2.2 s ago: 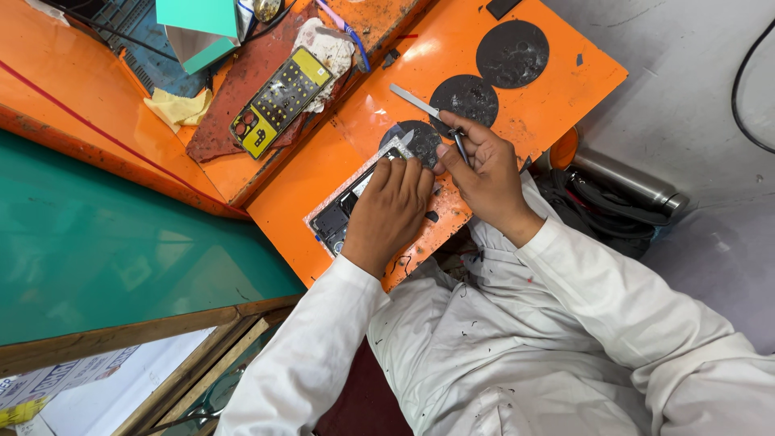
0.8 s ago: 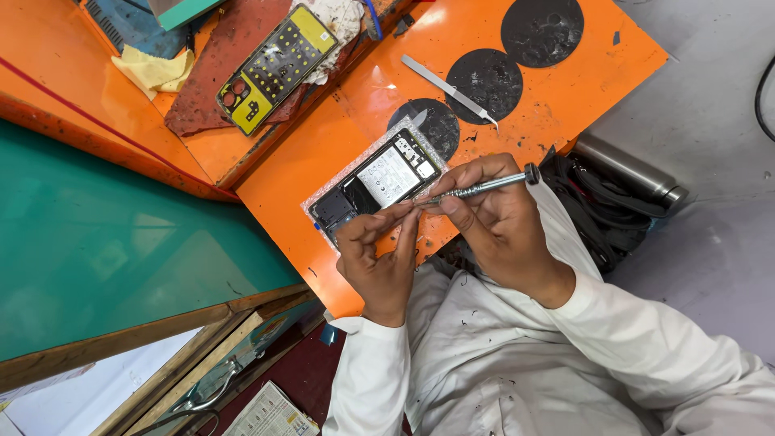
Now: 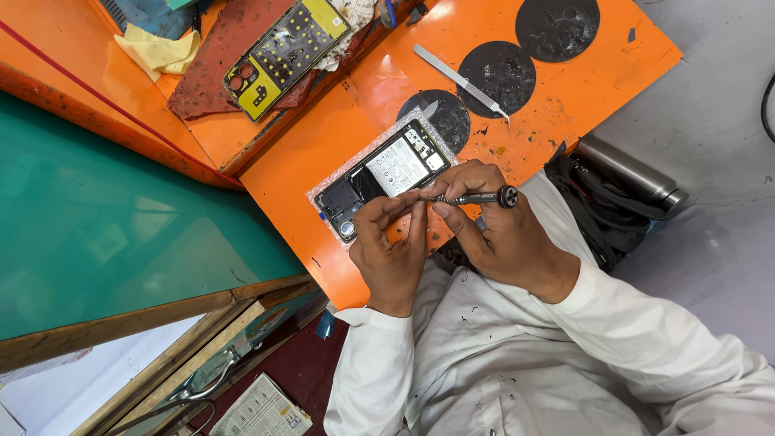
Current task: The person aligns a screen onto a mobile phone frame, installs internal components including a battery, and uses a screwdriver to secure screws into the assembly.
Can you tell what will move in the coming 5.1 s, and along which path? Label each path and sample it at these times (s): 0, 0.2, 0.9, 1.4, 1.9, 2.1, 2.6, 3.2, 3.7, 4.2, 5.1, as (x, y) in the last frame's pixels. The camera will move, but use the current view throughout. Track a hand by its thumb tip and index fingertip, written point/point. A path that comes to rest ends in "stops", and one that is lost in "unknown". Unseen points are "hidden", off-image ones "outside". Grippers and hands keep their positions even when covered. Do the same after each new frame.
metal precision screwdriver: (470, 199) (468, 201) (478, 188) (470, 123) (452, 128) (441, 128) (436, 107) (447, 120) (433, 126) (445, 119) (476, 106)
left hand: (423, 202)/(394, 203) (422, 202)/(395, 205) (435, 208)/(395, 201) (431, 205)/(387, 191) (431, 205)/(388, 190) (431, 204)/(389, 189) (427, 205)/(384, 194) (431, 204)/(385, 187) (434, 202)/(398, 186) (437, 202)/(404, 186) (278, 61)/(269, 64)
right hand: (441, 208)/(453, 193) (442, 209)/(452, 194) (452, 202)/(456, 192) (445, 145)/(451, 136) (437, 147)/(442, 135) (432, 148)/(437, 133) (423, 131)/(431, 60) (426, 124)/(436, 94) (413, 132)/(423, 104) (429, 127)/(439, 101) (481, 85)/(501, 29)

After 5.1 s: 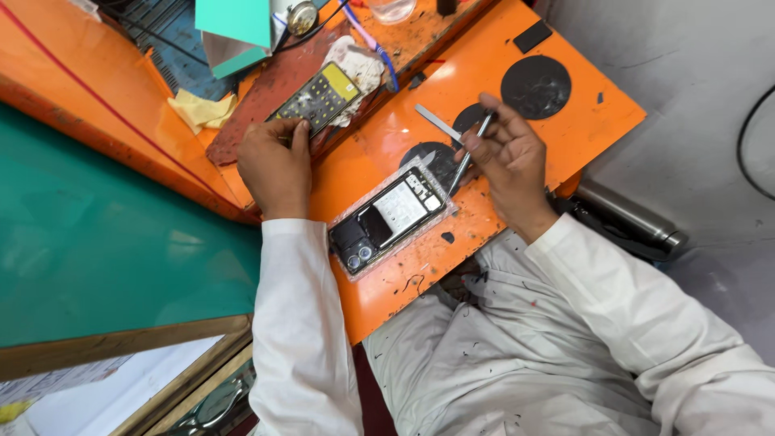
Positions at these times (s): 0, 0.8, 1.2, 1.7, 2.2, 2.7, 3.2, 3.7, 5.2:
metal precision screwdriver: (469, 155) (385, 391) (378, 396) (424, 269) (421, 267) (426, 261) (425, 261) (451, 186) (419, 147)
left hand: (301, 118)/(293, 121) (348, 274)/(332, 281) (373, 287)/(340, 287) (382, 290)/(345, 288) (387, 294)/(351, 294) (389, 294)/(353, 294) (390, 293)/(357, 293) (390, 289)/(338, 276) (330, 245)/(305, 231)
right hand: (471, 138)/(487, 94) (391, 395)/(408, 384) (380, 426)/(370, 421) (400, 287)/(397, 273) (403, 288)/(401, 276) (407, 283)/(407, 269) (405, 286)/(401, 279) (426, 213)/(424, 208) (414, 153)/(413, 124)

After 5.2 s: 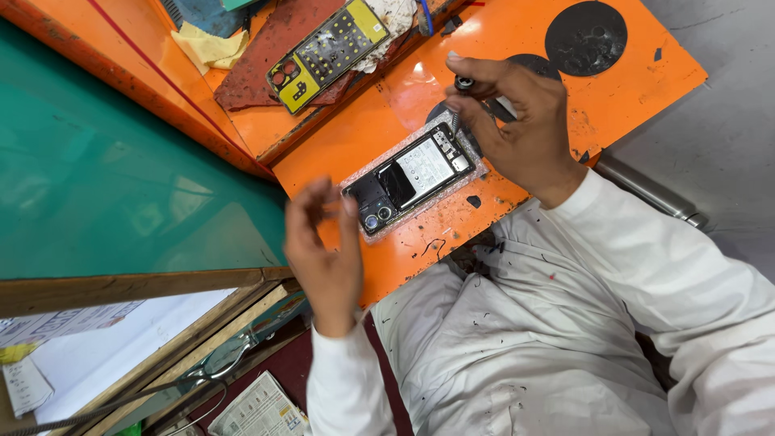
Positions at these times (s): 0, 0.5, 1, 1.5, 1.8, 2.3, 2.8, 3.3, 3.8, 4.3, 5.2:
metal precision screwdriver: (463, 94) (462, 91) (454, 103) (459, 97) (445, 217) (439, 268) (434, 269) (445, 235) (457, 96) (448, 101) (429, 96)
left hand: (353, 200)/(327, 184) (327, 52)/(319, 46) (337, 53)/(324, 53) (343, 166)/(325, 171) (400, 276)/(375, 275) (394, 302)/(372, 307) (398, 302)/(377, 313) (400, 280)/(363, 273) (383, 248)/(344, 239) (383, 251)/(348, 239) (383, 249)/(350, 240)
right hand: (455, 101)/(460, 66) (455, 98)/(451, 66) (441, 109)/(446, 80) (454, 111)/(457, 74) (456, 206)/(471, 168) (446, 264)/(456, 233) (436, 261)/(453, 229) (433, 253)/(424, 246) (443, 115)/(441, 107) (433, 121)/(434, 113) (415, 126)/(417, 57)

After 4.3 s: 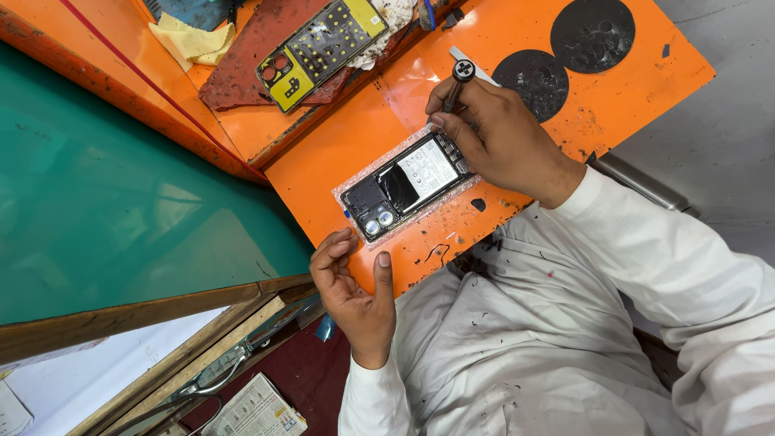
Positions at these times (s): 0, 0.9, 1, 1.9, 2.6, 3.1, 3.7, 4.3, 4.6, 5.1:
metal precision screwdriver: (452, 97) (433, 93) (433, 100) (426, 98) (428, 99) (449, 103) (435, 202) (424, 277) (435, 287) (425, 286)
left hand: (383, 255)/(346, 243) (382, 252)/(349, 243) (382, 253)/(348, 243) (387, 252)/(352, 242) (381, 249)/(353, 238) (303, 49)/(296, 48) (308, 57)/(292, 54) (383, 327)/(364, 324) (391, 326)/(370, 326) (391, 325)/(371, 332)
right hand: (435, 119)/(437, 110) (417, 124)/(421, 50) (418, 104)/(417, 57) (419, 102)/(418, 73) (415, 115)/(421, 70) (427, 117)/(442, 63) outside (419, 295)/(416, 278) (422, 308)/(421, 293) (410, 311)/(412, 295)

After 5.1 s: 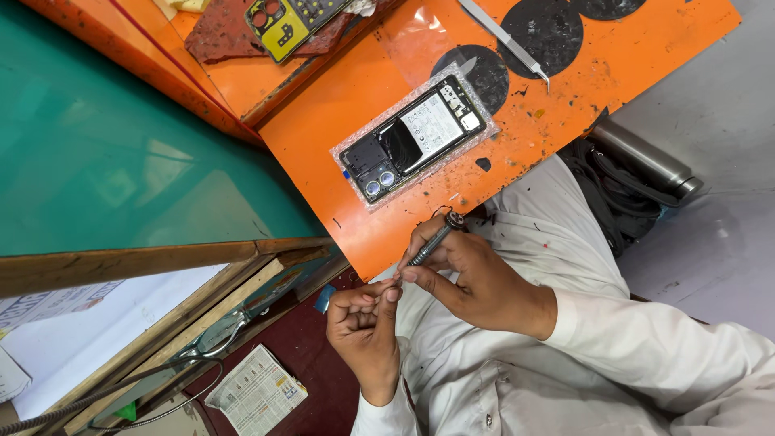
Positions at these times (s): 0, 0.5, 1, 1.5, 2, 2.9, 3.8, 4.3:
metal precision screwdriver: (427, 248) (432, 202) (409, 159) (394, 163) (364, 165) (384, 159) (387, 152) (424, 155)
left hand: (391, 292)/(370, 299) (405, 248)/(357, 224) (421, 213)/(374, 175) (418, 213)/(373, 174) (324, 93)/(306, 72) (298, 34)/(291, 38) (378, 192)/(351, 186) (379, 194)/(348, 188)
right hand: (411, 275)/(414, 258) (415, 227)/(410, 221) (402, 177)/(400, 170) (393, 180)/(388, 158) (384, 176)/(367, 151) (375, 178)/(377, 156) (388, 178)/(386, 129) (411, 170)/(444, 120)

